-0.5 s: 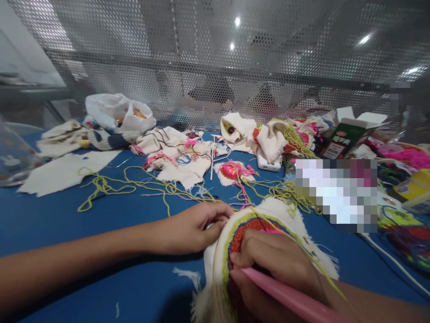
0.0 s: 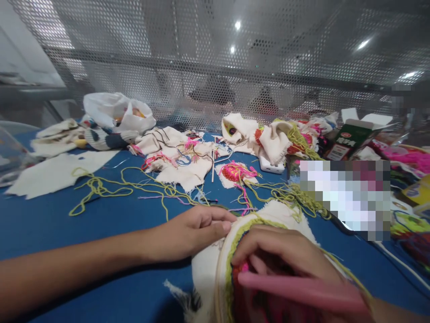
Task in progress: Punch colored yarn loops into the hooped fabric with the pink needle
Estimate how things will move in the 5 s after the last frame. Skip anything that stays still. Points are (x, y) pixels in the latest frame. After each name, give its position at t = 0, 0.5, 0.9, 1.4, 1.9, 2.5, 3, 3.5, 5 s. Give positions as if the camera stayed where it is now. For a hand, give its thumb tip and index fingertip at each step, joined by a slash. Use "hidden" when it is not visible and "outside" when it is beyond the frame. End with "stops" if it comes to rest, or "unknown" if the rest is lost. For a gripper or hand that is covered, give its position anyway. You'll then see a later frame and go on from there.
pink punch needle: (302, 291) (290, 296) (280, 301) (274, 298) (289, 311) (320, 300) (315, 308) (291, 288) (286, 272)
hooped fabric with colorful embroidery: (267, 271) (263, 271) (262, 272) (261, 272) (271, 279) (276, 286) (274, 289) (274, 289) (282, 310)
left hand: (238, 226)/(249, 231) (238, 225)/(252, 222) (238, 225)/(250, 223) (238, 240)/(245, 225) (238, 244)/(251, 221) (242, 232)/(229, 245) (246, 239)/(228, 254) (243, 239)/(238, 248) (240, 243)/(231, 245)

